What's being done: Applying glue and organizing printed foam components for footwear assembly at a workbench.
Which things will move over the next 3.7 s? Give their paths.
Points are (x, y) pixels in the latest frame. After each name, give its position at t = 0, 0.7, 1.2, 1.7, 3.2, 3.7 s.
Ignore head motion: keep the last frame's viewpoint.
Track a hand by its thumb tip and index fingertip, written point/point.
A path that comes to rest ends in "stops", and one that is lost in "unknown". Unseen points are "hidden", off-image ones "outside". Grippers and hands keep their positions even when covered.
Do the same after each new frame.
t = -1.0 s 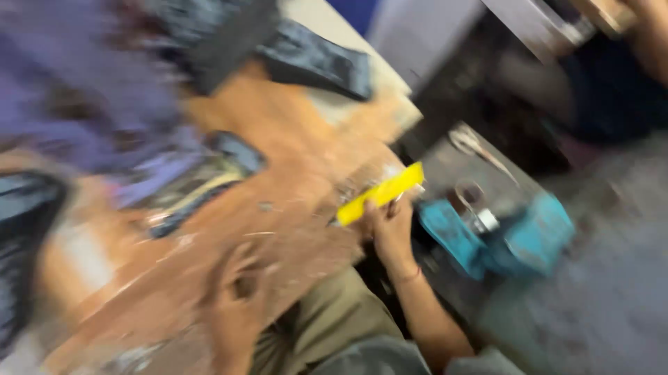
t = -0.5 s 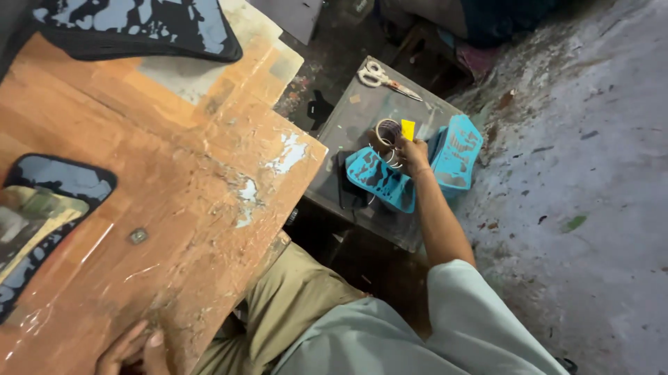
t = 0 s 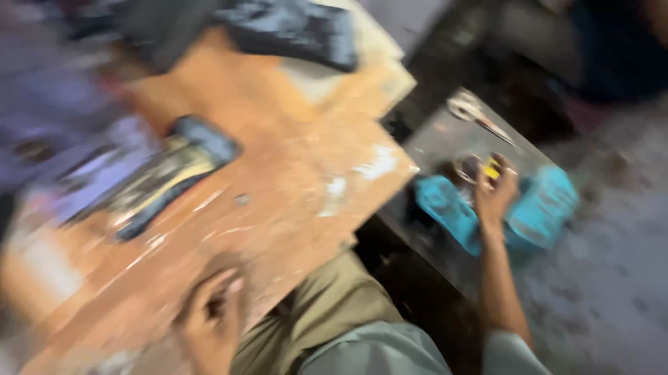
yellow utility knife: (491, 172) (452, 197) (452, 197) (452, 197) hidden hidden
left hand: (232, 282)/(224, 274) (235, 268)/(228, 257) (238, 266)/(229, 254) (239, 262)/(231, 252) (232, 266)/(228, 258) (232, 264)/(227, 256)
right hand: (475, 165)/(489, 156) (257, 240)/(237, 192) (262, 238)/(243, 193) (263, 230)/(244, 190) (260, 222)/(242, 193) (258, 221)/(240, 188)

